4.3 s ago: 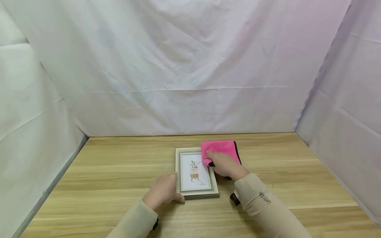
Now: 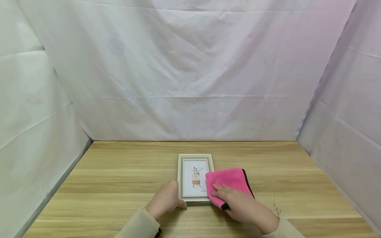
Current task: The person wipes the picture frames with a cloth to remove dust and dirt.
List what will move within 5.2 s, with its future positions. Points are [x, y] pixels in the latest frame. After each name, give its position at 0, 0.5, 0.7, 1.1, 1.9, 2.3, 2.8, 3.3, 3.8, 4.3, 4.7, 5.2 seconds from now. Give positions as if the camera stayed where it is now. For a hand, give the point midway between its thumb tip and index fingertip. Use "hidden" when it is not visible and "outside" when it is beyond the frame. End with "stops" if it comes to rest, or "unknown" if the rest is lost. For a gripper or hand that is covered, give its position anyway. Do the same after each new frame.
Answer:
pink cloth with black trim: [229, 186] [230, 190] [230, 190] [228, 186] [227, 179] [227, 177] [226, 174] [225, 171] [225, 169] [224, 167] [223, 165] [223, 163]
right hand: [217, 201] [219, 205] [217, 204] [216, 198] [215, 192] [214, 188] [212, 185] [211, 183] [210, 179] [210, 174] [209, 172] [208, 170]

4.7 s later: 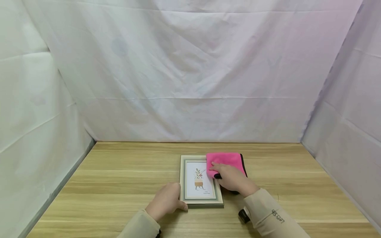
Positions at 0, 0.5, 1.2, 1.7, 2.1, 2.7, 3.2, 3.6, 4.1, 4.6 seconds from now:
pink cloth with black trim: [226, 167] [226, 165] [226, 163] [225, 163] [226, 164] [226, 167] [226, 169] [227, 171] [228, 174] [229, 178]
right hand: [212, 173] [211, 172] [212, 169] [211, 170] [211, 172] [211, 176] [212, 178] [213, 182] [214, 185] [216, 190]

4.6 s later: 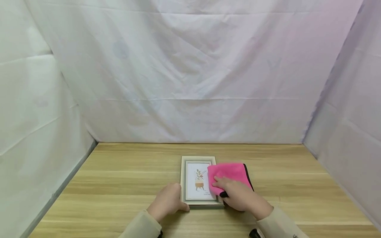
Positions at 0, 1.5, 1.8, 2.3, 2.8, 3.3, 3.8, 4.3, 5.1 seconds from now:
pink cloth with black trim: [230, 179] [232, 188] [232, 190] [232, 191] [232, 189] [231, 185] [230, 183] [230, 179] [229, 176]
right hand: [216, 191] [218, 202] [219, 204] [220, 205] [219, 201] [219, 196] [217, 195] [216, 188] [215, 184]

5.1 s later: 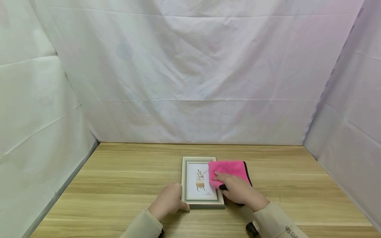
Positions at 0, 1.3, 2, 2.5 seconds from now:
pink cloth with black trim: [230, 176] [228, 169] [227, 166] [227, 163]
right hand: [215, 185] [214, 175] [214, 171] [214, 168]

